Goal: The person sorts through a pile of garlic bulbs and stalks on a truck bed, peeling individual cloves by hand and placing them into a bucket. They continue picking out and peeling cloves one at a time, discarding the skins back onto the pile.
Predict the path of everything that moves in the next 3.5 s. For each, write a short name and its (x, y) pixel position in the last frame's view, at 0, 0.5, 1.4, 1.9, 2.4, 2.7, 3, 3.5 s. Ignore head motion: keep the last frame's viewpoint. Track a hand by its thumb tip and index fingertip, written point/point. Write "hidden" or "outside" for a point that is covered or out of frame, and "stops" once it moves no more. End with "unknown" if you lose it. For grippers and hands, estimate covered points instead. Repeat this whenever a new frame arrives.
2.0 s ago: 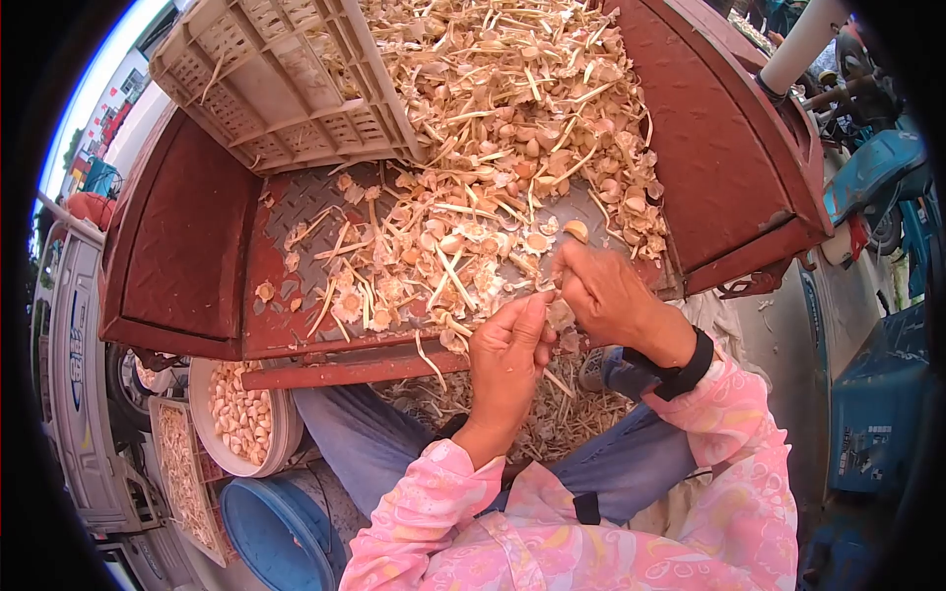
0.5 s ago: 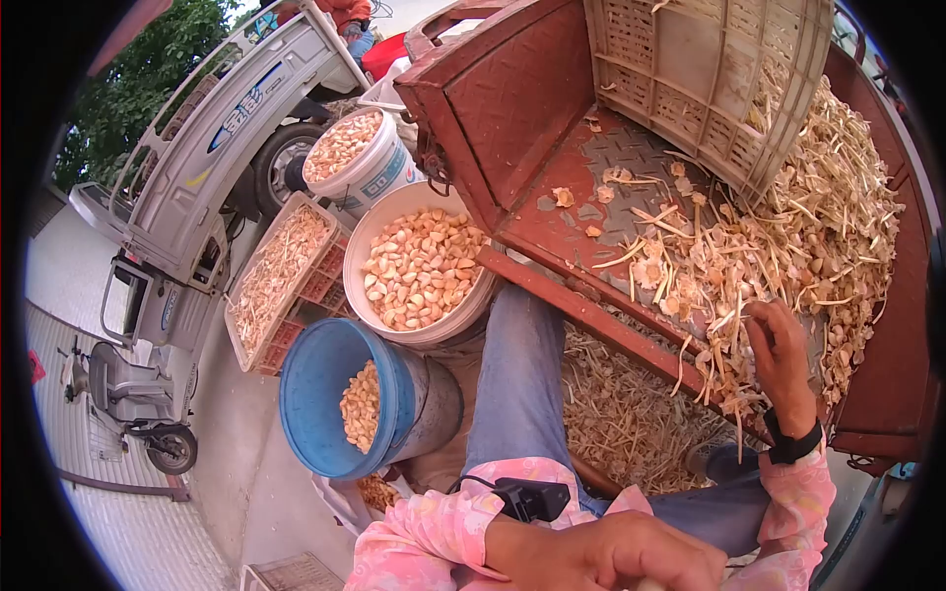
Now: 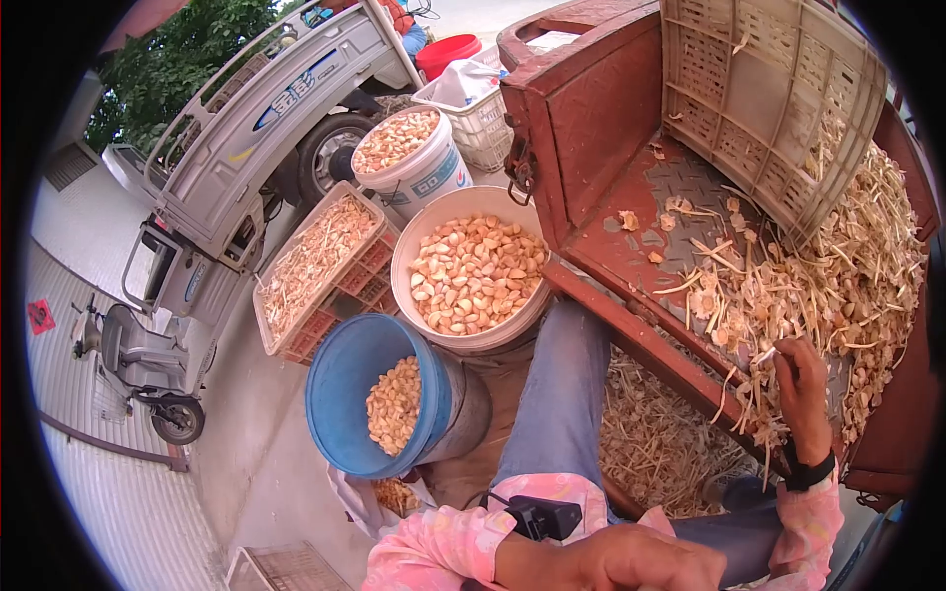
left hand: outside (430, 265)/(429, 269) (375, 339)/(366, 336) (729, 352)/(745, 326) (766, 349)/(774, 340) (773, 362)/(775, 349) (782, 367)/(785, 347) (765, 357)/(762, 342)
right hand: (784, 358)/(783, 348) (778, 355)/(778, 346) (783, 349)/(782, 338) (800, 371)/(792, 354) (794, 381)/(793, 373) (796, 353)/(798, 347) (787, 358)/(789, 351) (800, 348)/(800, 343)

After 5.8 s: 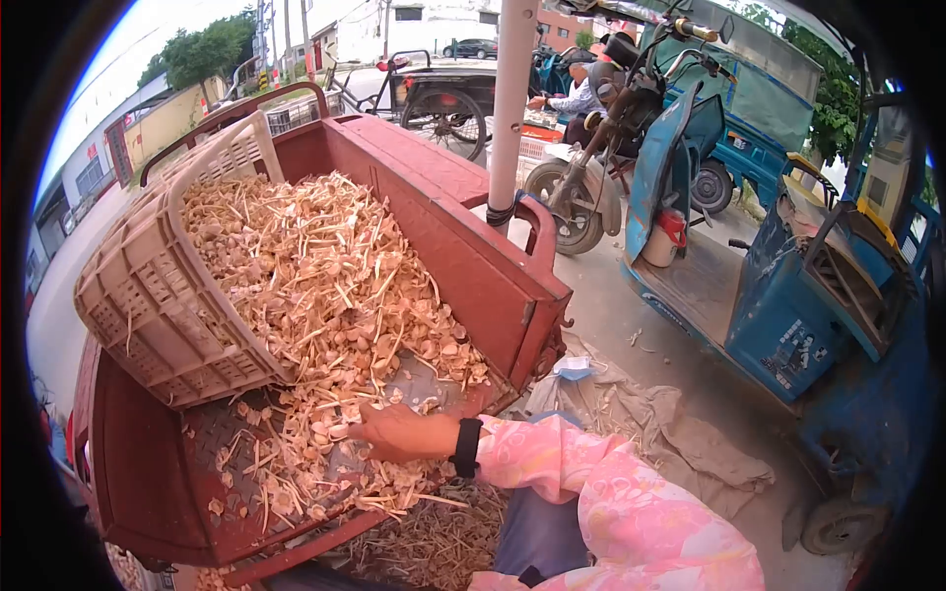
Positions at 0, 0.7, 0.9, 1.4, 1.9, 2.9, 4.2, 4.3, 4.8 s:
papery garlic clove: hidden (370, 414) (368, 420) (344, 438) (352, 470) hidden hidden hidden hidden
cream garlic clove: hidden hidden hidden hidden hidden (363, 451) (363, 482) stops
left hand: (251, 581)/(246, 572) (355, 495)/(345, 474) (351, 462)/(343, 448) (346, 448)/(343, 431) (360, 469)/(355, 454) outside (358, 481)/(312, 457) (359, 483)/(312, 457) (353, 485)/(348, 479)
right hand: (379, 454)/(362, 433) (377, 414)/(373, 405) (373, 423)/(370, 408) (349, 444)/(350, 435) (347, 452)/(361, 448) (372, 446)/(370, 433) (352, 475)/(351, 474) stops

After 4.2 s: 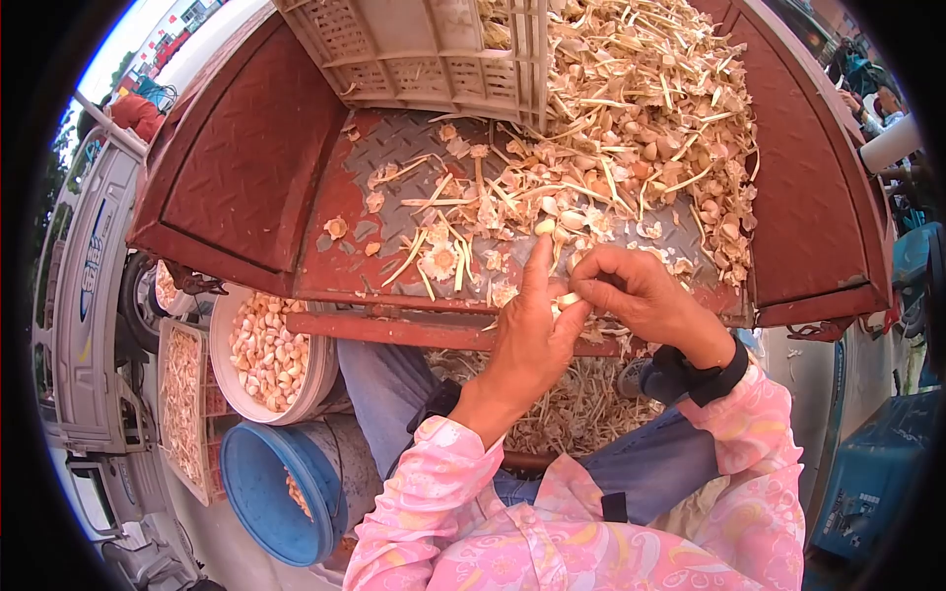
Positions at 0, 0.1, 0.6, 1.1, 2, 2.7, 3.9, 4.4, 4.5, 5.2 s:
cream garlic clove: (566, 301) (565, 301) (561, 298) (560, 317) (338, 324) hidden hidden hidden hidden hidden
tan garlic clove: (575, 265) (575, 265) (575, 265) (575, 265) (575, 265) (575, 265) (530, 294) (529, 317) (516, 316) (524, 278)
left hand: (577, 302)/(539, 237) (576, 304)/(538, 236) (574, 304)/(569, 292) (577, 321)/(572, 324) (377, 326)/(384, 330) outside (491, 320)/(471, 280) (516, 301)/(552, 301) (498, 298)/(535, 297) (556, 276)/(556, 255)
right hand: (583, 292)/(579, 289) (582, 294)/(581, 291) (583, 300)/(577, 295) (580, 312)/(588, 303) (607, 256)/(615, 249) (598, 260)/(592, 252) (552, 291)/(551, 278) (576, 275)/(586, 278) (589, 260)/(604, 260) (564, 272)/(564, 266)

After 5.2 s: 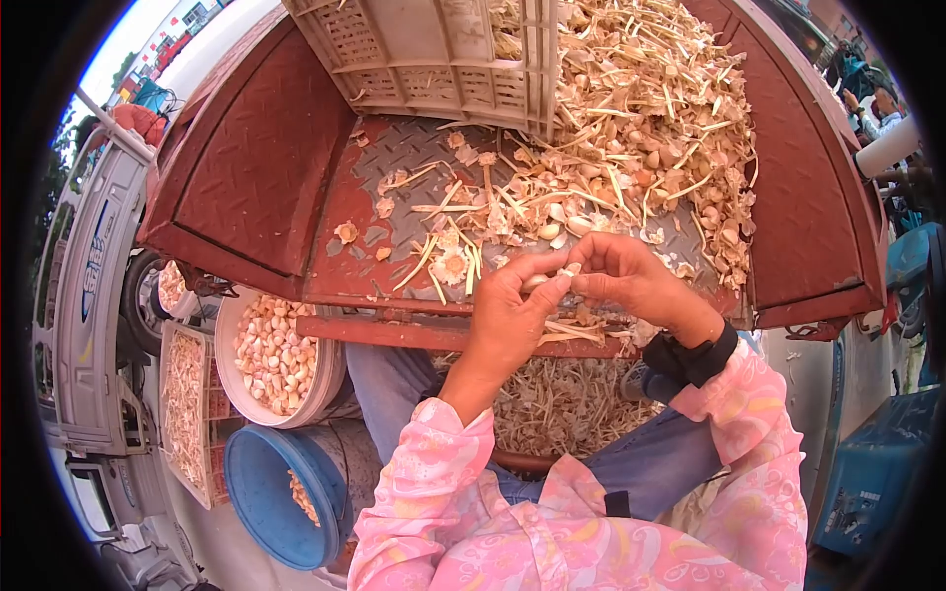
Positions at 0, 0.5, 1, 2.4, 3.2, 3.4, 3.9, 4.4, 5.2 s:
tan garlic clove: (534, 282) (436, 297) hidden hidden hidden hidden hidden hidden hidden
pinkish garlic clove: hidden hidden hidden hidden hidden hidden (602, 225) (419, 316) hidden
left hand: (566, 280)/(565, 260) (415, 285)/(439, 274) (473, 287)/(473, 251) outside (260, 309)/(281, 290) (251, 320)/(249, 308) (560, 261)/(556, 251) (407, 262)/(430, 267) (520, 260)/(523, 242)
right hand: (574, 277)/(573, 270) (600, 242)/(592, 222) (593, 247)/(589, 228) (585, 241)/(575, 229) (604, 209)/(592, 200) (598, 209)/(593, 203) (603, 236)/(597, 215) (558, 207)/(548, 189) (583, 233)/(574, 220)

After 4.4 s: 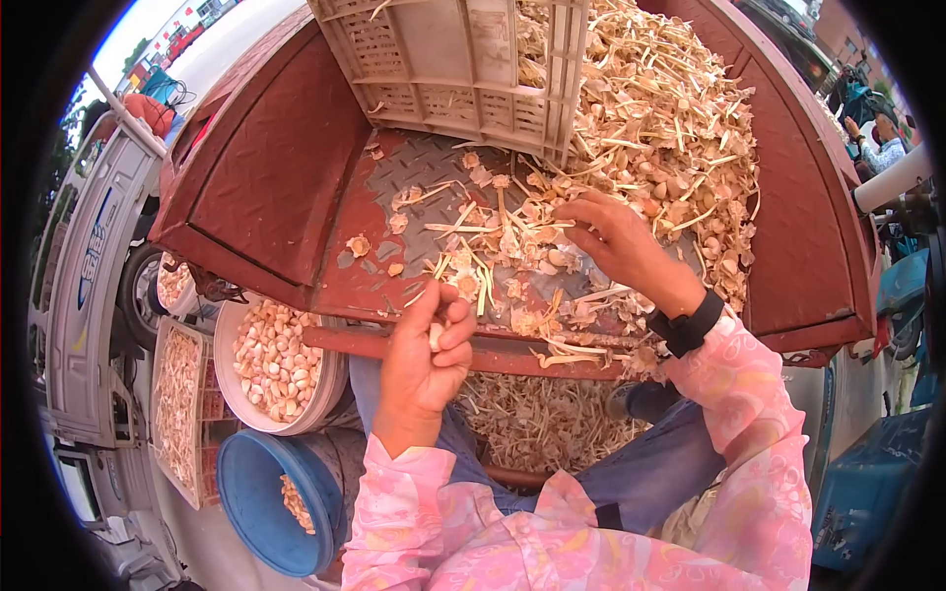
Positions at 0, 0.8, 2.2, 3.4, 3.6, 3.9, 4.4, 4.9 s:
yellowish garlic clove: (560, 257) (560, 257) (560, 257) (570, 298) (571, 293) (566, 285) (557, 308) (547, 330)
slender garlic clove: hidden hidden (558, 352) (379, 470) (333, 494) hidden hidden hidden
left hand: (425, 282)/(449, 289) (533, 285)/(536, 268) (547, 347)/(571, 326) outside (317, 505)/(343, 471) (304, 362)/(300, 337) (537, 341)/(550, 333) (530, 336)/(539, 325)
right hand: (571, 235)/(563, 217) (592, 261)/(584, 247) (644, 499)/(640, 482) (573, 298)/(571, 294) (567, 293)/(559, 290) (578, 280)/(562, 284) (556, 344)/(543, 332) (568, 347)/(579, 331)

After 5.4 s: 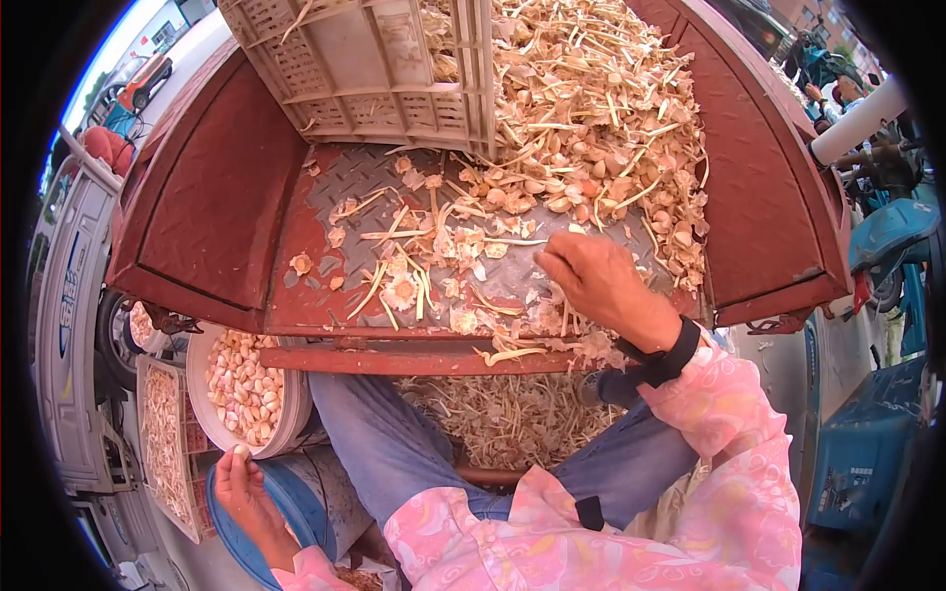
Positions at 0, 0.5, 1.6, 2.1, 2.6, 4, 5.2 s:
left hand: (234, 456)/(234, 448) (436, 322)/(434, 288) outside outside (376, 352)/(401, 342) (481, 309)/(507, 310) (316, 308)/(336, 292)
right hand: (544, 260)/(559, 260) (551, 272)/(531, 247) (553, 257)/(547, 245) (580, 236)/(556, 218) (559, 268)/(552, 259) (529, 301)/(524, 298) (572, 231)/(559, 219)

